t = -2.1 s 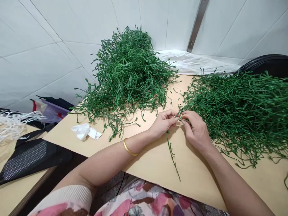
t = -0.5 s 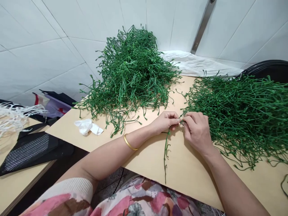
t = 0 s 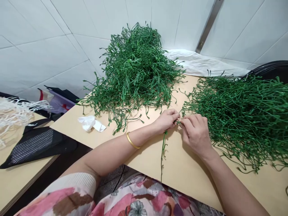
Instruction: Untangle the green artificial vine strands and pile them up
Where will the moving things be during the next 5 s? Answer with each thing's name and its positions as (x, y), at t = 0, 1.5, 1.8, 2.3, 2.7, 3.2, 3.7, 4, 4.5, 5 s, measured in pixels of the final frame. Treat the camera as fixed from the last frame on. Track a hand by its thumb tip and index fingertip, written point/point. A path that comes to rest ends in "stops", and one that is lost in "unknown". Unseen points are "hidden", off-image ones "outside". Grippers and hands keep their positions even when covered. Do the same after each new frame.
green artificial vine strand: (164, 142) (167, 144) (167, 142) (166, 142) (170, 143) (166, 140) (171, 148) (174, 138) stops
left hand: (180, 114)/(178, 117) (184, 127)/(183, 119) (182, 127)/(181, 124) (188, 132)/(181, 130) (192, 130)/(184, 128) (182, 113)/(180, 118) (194, 122)/(185, 125) (188, 113)/(182, 115) (184, 110)/(179, 109) (186, 113)/(182, 112)
right hand: (182, 125)/(180, 125) (184, 124)/(180, 122) (185, 125)/(182, 126) (188, 125)/(191, 134) (189, 121)/(193, 130) (181, 122)/(182, 124) (192, 131)/(193, 139) (189, 120)/(189, 128) (190, 123)/(186, 115) (187, 122)/(183, 115)

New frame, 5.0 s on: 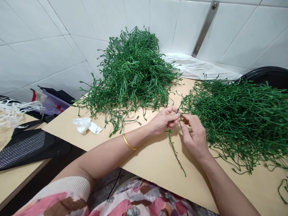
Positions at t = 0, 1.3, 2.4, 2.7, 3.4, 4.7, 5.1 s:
green artificial vine strand: (171, 139) (165, 135) (168, 147) (162, 146) (169, 148) (164, 145) (166, 145)
left hand: (183, 115)/(179, 114) (172, 111)/(172, 105) (180, 126)/(179, 122) (178, 124)/(180, 123) (187, 118)/(181, 119) (183, 117)/(182, 121) (181, 115)/(176, 117)
right hand: (184, 124)/(180, 117) (181, 131)/(185, 137) (181, 126)/(178, 126) (182, 126)/(180, 128) (197, 128)/(194, 139) (186, 123)/(184, 118) (185, 124)/(183, 118)

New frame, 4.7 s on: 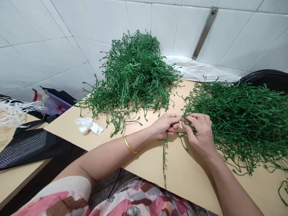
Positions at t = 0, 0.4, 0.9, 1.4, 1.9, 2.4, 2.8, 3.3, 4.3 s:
green artificial vine strand: (164, 146) (167, 146) (164, 146) (163, 146) (161, 145) (167, 147) (169, 150) (172, 144) (169, 147)
left hand: (184, 118)/(182, 121) (181, 116)/(176, 118) (184, 121)/(178, 122) (185, 120)/(179, 125) (186, 122)/(183, 122) (183, 121)/(175, 122) (183, 121)/(178, 123) (178, 115)/(177, 116) (181, 114)/(175, 119)
right hand: (186, 124)/(184, 119) (185, 124)/(183, 119) (187, 123)/(181, 123) (184, 124)/(180, 127) (184, 125)/(181, 125) (181, 125)/(180, 127) (179, 131)/(180, 136) (192, 122)/(188, 122) (178, 126)/(177, 126)

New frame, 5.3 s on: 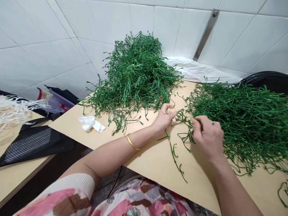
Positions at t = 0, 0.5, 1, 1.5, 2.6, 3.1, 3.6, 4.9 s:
green artificial vine strand: (170, 141) (169, 146) (169, 146) (165, 148) (166, 146) (163, 146) (163, 147) (164, 144)
left hand: (178, 112)/(174, 109) (180, 116)/(173, 117) (180, 116)/(174, 118) (183, 122)/(180, 121) (183, 119)/(177, 119) (179, 119)/(176, 117) (181, 121)/(176, 119) (179, 117)/(174, 116)
right hand: (194, 122)/(193, 123) (188, 124)/(182, 119) (185, 124)/(181, 122) (185, 123)/(182, 124) (206, 117)/(208, 123) (214, 116)/(213, 107) (205, 118)/(201, 113) (211, 118)/(206, 109)

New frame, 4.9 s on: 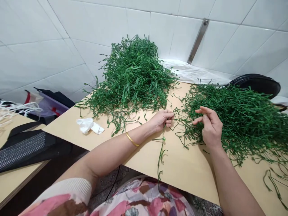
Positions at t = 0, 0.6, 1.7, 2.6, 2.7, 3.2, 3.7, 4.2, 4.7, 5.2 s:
green artificial vine strand: (162, 142) (163, 144) (161, 141) (154, 143) (154, 144) (165, 146) (165, 147) (165, 143) (154, 143) (161, 140)
left hand: (176, 116)/(172, 115) (179, 118)/(175, 118) (182, 121)/(177, 121) (183, 120)/(181, 121) (183, 121)/(180, 123) (180, 120)/(177, 120) (181, 120)/(177, 120) (182, 121)/(181, 123) (183, 126)/(180, 124) (183, 118)/(181, 118)
right hand: (205, 115)/(200, 108) (184, 124)/(179, 116) (203, 118)/(196, 125) (186, 122)/(183, 122) (187, 122)/(183, 119) (191, 120)/(190, 120) (182, 123)/(180, 120) (181, 120)/(182, 123) (183, 125)/(187, 129) (201, 115)/(200, 118)

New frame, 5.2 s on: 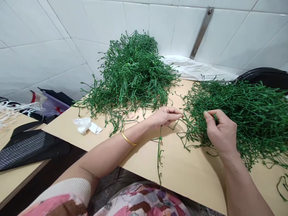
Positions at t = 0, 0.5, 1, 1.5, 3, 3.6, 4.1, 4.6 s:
left hand: (184, 117)/(182, 118) (182, 123)/(184, 124) (180, 123)/(181, 126) (182, 115)/(184, 116) outside unknown
right hand: (204, 114)/(203, 117) (183, 123)/(180, 114) (181, 124)/(178, 129) (209, 118)/(208, 130) (192, 120)/(189, 122) (188, 122)/(187, 123) stops

